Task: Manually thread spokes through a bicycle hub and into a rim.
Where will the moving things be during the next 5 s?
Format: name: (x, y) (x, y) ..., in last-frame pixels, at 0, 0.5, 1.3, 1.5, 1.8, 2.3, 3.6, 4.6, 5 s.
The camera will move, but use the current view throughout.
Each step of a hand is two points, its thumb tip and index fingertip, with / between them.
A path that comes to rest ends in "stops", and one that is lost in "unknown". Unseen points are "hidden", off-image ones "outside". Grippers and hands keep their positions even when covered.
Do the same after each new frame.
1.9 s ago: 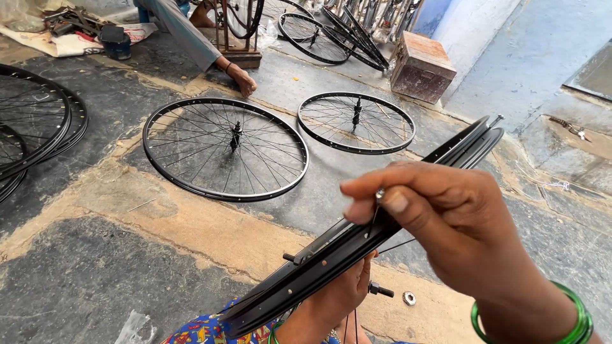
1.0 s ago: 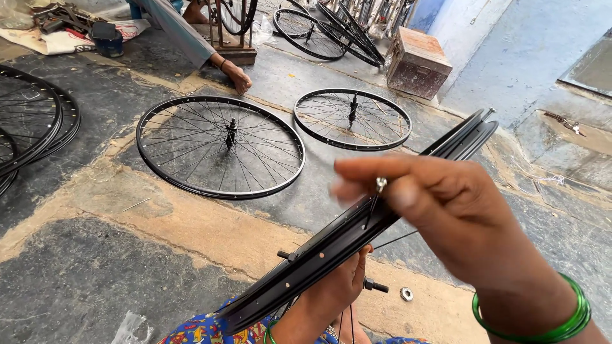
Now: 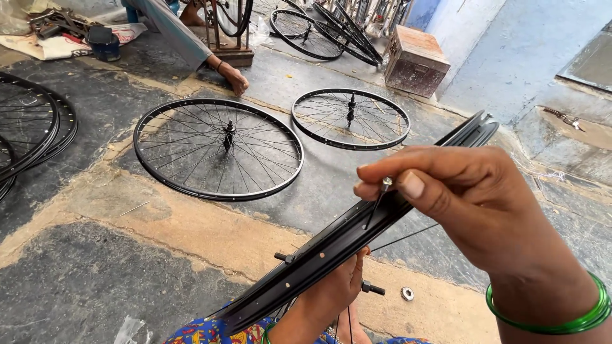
black bicycle rim: (352, 227) (355, 226) (392, 181) (403, 168) (394, 169) (400, 170) (406, 175) (407, 176) (406, 181)
black bicycle hub with spokes: (330, 274) (328, 271) (382, 232) (398, 221) (393, 209) (360, 210) (410, 206) (358, 217) (366, 204)
small silver spoke nipple: (386, 183) (401, 178) hidden hidden hidden (413, 113) (447, 102) hidden hidden
left hand: (366, 251)/(363, 247) (364, 247)/(363, 242) (315, 215)/(302, 173) (306, 204)/(291, 157) (318, 189)/(311, 150) (328, 192)/(319, 153) (363, 196)/(351, 148) (373, 185)/(350, 155) (375, 183)/(354, 149)
right hand: (411, 176)/(376, 167) (374, 190)/(399, 187) unknown

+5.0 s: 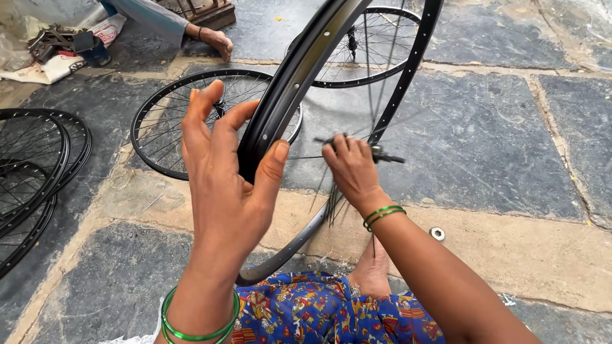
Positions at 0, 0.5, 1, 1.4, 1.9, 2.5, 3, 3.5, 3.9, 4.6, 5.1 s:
black bicycle rim: (333, 129) (347, 121) (345, 123) (347, 123) (349, 120) (346, 121) (351, 127) (348, 127) (354, 128) (351, 127) (348, 127)
black bicycle hub with spokes: (359, 150) (359, 141) (363, 133) (361, 136) (354, 133) (354, 135) (372, 133) (375, 135) (382, 136) (362, 136) (348, 142)
left hand: (287, 145)/(255, 107) (301, 140)/(271, 93) (291, 136)/(262, 90) (295, 137)/(264, 89) (298, 134)/(271, 84) (297, 134)/(268, 85) (294, 132)/(264, 85) (291, 128)/(262, 84) (300, 148)/(322, 119) (316, 141)/(308, 131) (312, 141)/(305, 130)
right hand: (331, 156)/(330, 151) (333, 159)/(328, 135) (340, 170)/(332, 151) (400, 131)/(403, 119) (400, 79)/(346, 98) (426, 130)/(413, 127) (402, 134)/(386, 135) (403, 129)/(392, 127) (307, 179)/(339, 128) (321, 198)/(324, 192) (354, 153)/(348, 150)

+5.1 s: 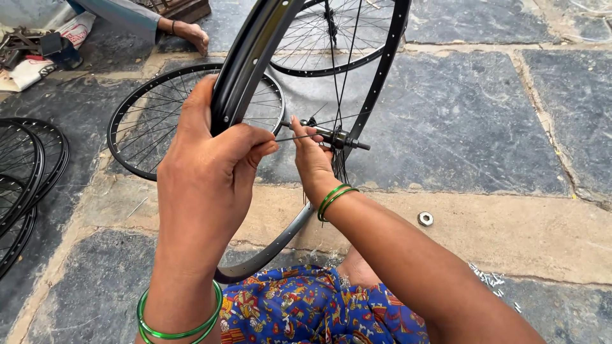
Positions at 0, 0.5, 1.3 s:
right hand: (332, 147)/(326, 144) (330, 182)/(322, 162) (318, 172)/(309, 164)

